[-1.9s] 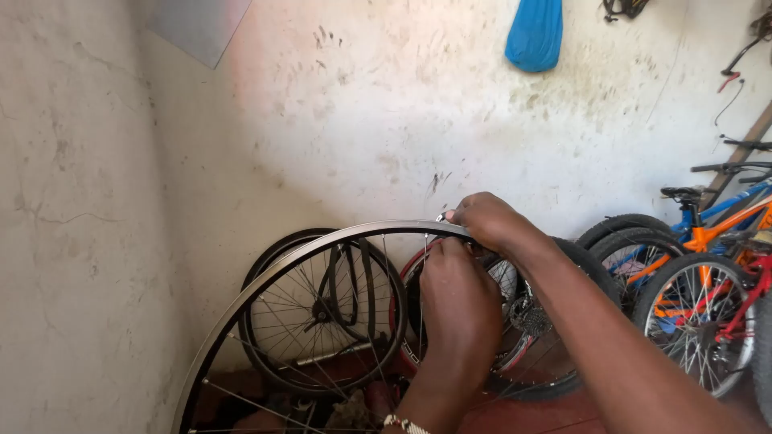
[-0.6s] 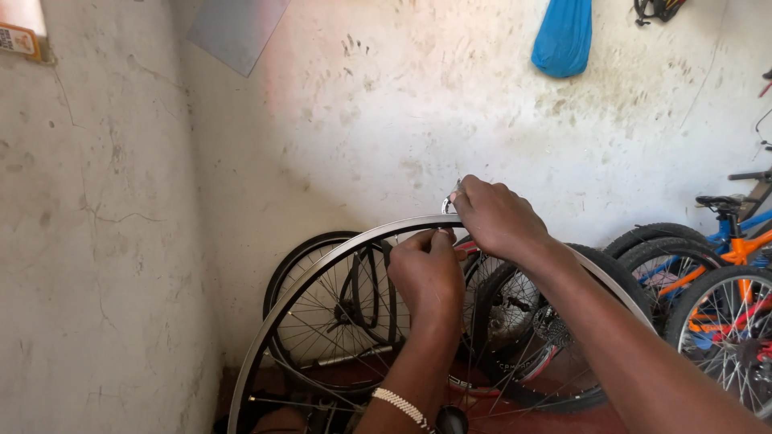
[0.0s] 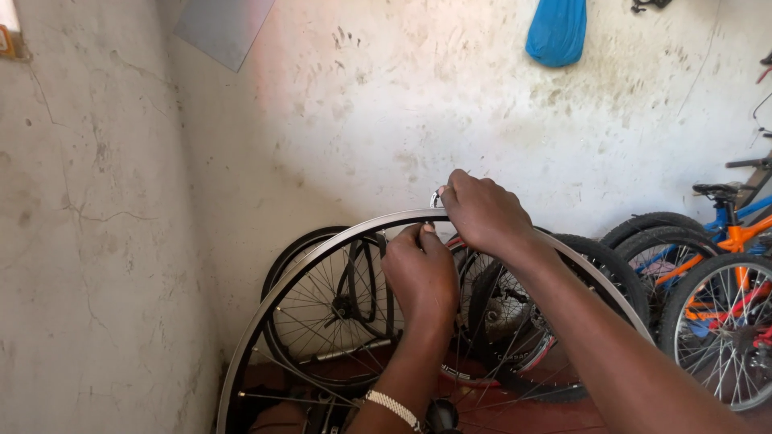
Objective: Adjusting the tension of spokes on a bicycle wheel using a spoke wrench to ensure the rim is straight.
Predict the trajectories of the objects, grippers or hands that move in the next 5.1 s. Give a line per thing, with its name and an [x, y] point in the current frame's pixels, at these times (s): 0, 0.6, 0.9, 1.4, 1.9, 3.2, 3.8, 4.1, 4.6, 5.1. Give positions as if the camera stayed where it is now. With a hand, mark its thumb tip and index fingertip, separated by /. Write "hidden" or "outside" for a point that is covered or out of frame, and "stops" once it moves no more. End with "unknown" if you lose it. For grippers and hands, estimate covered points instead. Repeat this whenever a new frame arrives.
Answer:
round metal spoke wrench: [438, 198] [436, 199] [436, 200] [437, 201] [436, 202] [440, 203] [444, 203] [454, 202] [462, 199] [462, 198]
left hand: [427, 234]/[436, 233] [430, 234]/[427, 236] [429, 236]/[436, 235] [429, 236]/[430, 235] [429, 238]/[430, 237] [426, 239]/[436, 238] [430, 239]/[428, 236] [436, 255]/[418, 240] [465, 238]/[472, 242] [473, 239]/[480, 246]
right hand: [455, 189]/[454, 206] [454, 192]/[453, 207] [454, 191]/[453, 207] [453, 193]/[454, 205] [454, 192]/[453, 207] [456, 193]/[458, 211] [454, 196]/[457, 211] [461, 192]/[462, 210] [470, 186]/[466, 201] [472, 185]/[468, 198]

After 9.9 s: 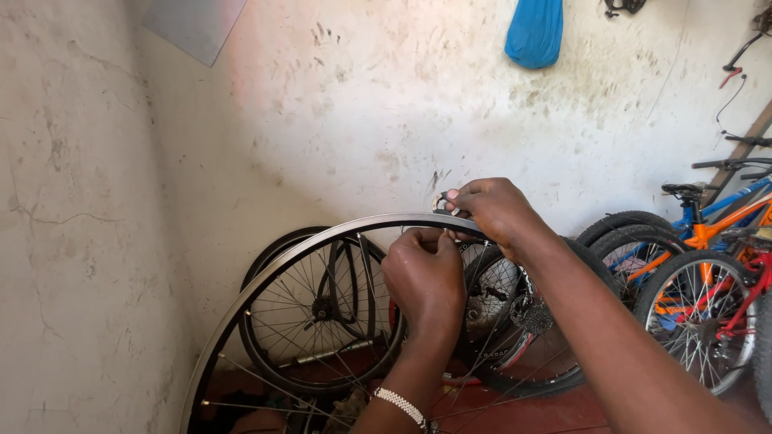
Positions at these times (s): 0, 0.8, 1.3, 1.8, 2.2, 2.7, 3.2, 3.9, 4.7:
silver-rimmed bicycle wheel without tire: [425, 424] [426, 425] outside outside [430, 428] [424, 428] [422, 426] stops
round metal spoke wrench: [446, 204] [446, 205] [450, 205] [510, 216] [452, 188] [437, 196] [438, 200] [435, 203] [436, 206]
left hand: [444, 243]/[447, 243] [446, 240]/[453, 243] [443, 241]/[445, 240] [442, 231]/[446, 228] [382, 228]/[393, 226] [370, 238]/[374, 239] [371, 248]/[380, 239] [411, 236]/[422, 232] [420, 233]/[423, 235]
right hand: [451, 193]/[451, 204] [453, 200]/[451, 206] [453, 199]/[453, 206] [513, 212]/[512, 237] [461, 184]/[474, 195] [451, 179]/[461, 202] [451, 186]/[460, 208] [451, 188]/[456, 209] [452, 192]/[455, 213]

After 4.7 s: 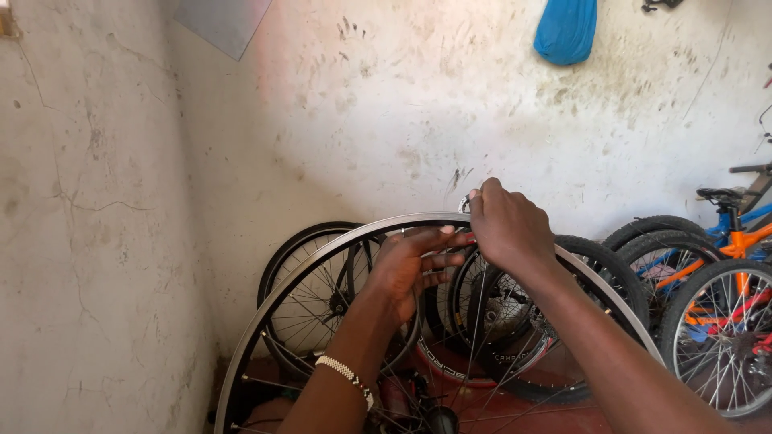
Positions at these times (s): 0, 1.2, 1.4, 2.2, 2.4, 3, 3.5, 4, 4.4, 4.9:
round metal spoke wrench: [466, 205] [476, 207] [473, 208] [474, 209] [473, 208] [474, 208] [474, 209] [473, 209] [473, 209] [491, 210]
left hand: [451, 231]/[453, 233] [452, 235]/[457, 233] [452, 235]/[453, 234] [456, 235]/[441, 236] [458, 234]/[448, 237] [457, 235]/[449, 237] [453, 237]/[450, 237] [455, 235]/[444, 238] [453, 237]/[450, 238] [406, 248]/[436, 247]
right hand: [484, 191]/[485, 212] [485, 201]/[483, 220] [485, 203]/[482, 221] [487, 201]/[485, 216] [487, 201]/[486, 216] [488, 202]/[488, 218] [489, 201]/[488, 218] [491, 199]/[489, 217] [487, 201]/[486, 220] [497, 199]/[504, 220]

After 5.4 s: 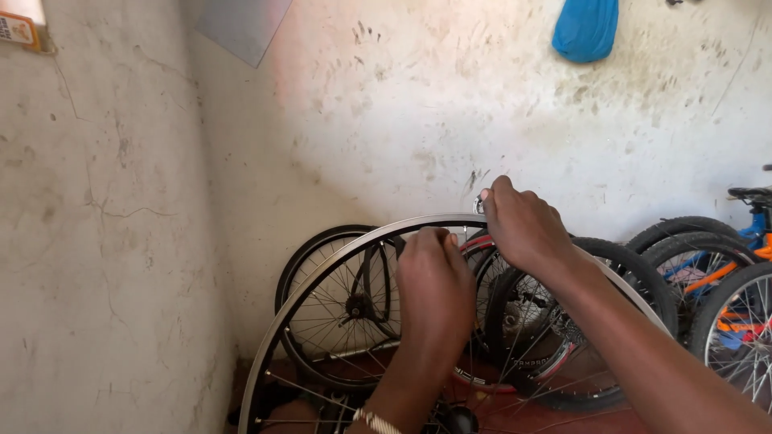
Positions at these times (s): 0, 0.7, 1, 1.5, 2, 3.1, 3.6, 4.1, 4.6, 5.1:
round metal spoke wrench: [480, 204] [476, 203] [478, 200] [494, 235] [483, 249] [469, 239] stops
left hand: [447, 238]/[448, 239] [459, 236]/[464, 238] [446, 194]/[436, 205] [477, 211]/[458, 231] [474, 206]/[456, 229] [481, 207]/[466, 227] [478, 202]/[469, 215] [475, 203]/[465, 215] stops
right hand: [492, 191]/[497, 210] [486, 191]/[489, 208] [492, 187]/[487, 204] [507, 236]/[516, 212] [462, 262]/[499, 240] [478, 252]/[494, 237] [489, 245]/[491, 241] [452, 242]/[476, 243] [499, 239]/[461, 246] [484, 241]/[484, 243]

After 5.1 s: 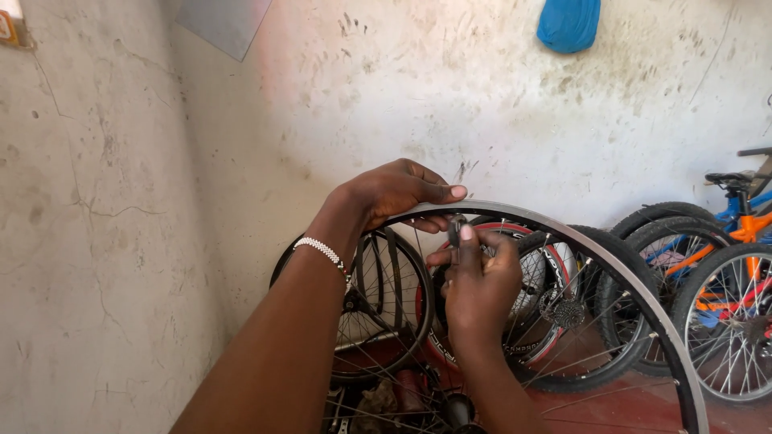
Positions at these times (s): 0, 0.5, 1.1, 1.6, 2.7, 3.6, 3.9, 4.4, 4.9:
round metal spoke wrench: [456, 231] [457, 230] [462, 242] [466, 167] hidden hidden hidden hidden hidden
left hand: [460, 193]/[453, 203] [460, 195]/[452, 207] [459, 192]/[451, 207] [447, 175]/[442, 189] [449, 219]/[462, 224] [451, 231]/[463, 236] [448, 220]/[463, 222] [458, 223]/[455, 226] [451, 227]/[454, 231]
right hand: [474, 230]/[474, 232] [448, 234]/[462, 236] [473, 234]/[457, 248] [473, 159]/[473, 173] [458, 188]/[460, 202] stops

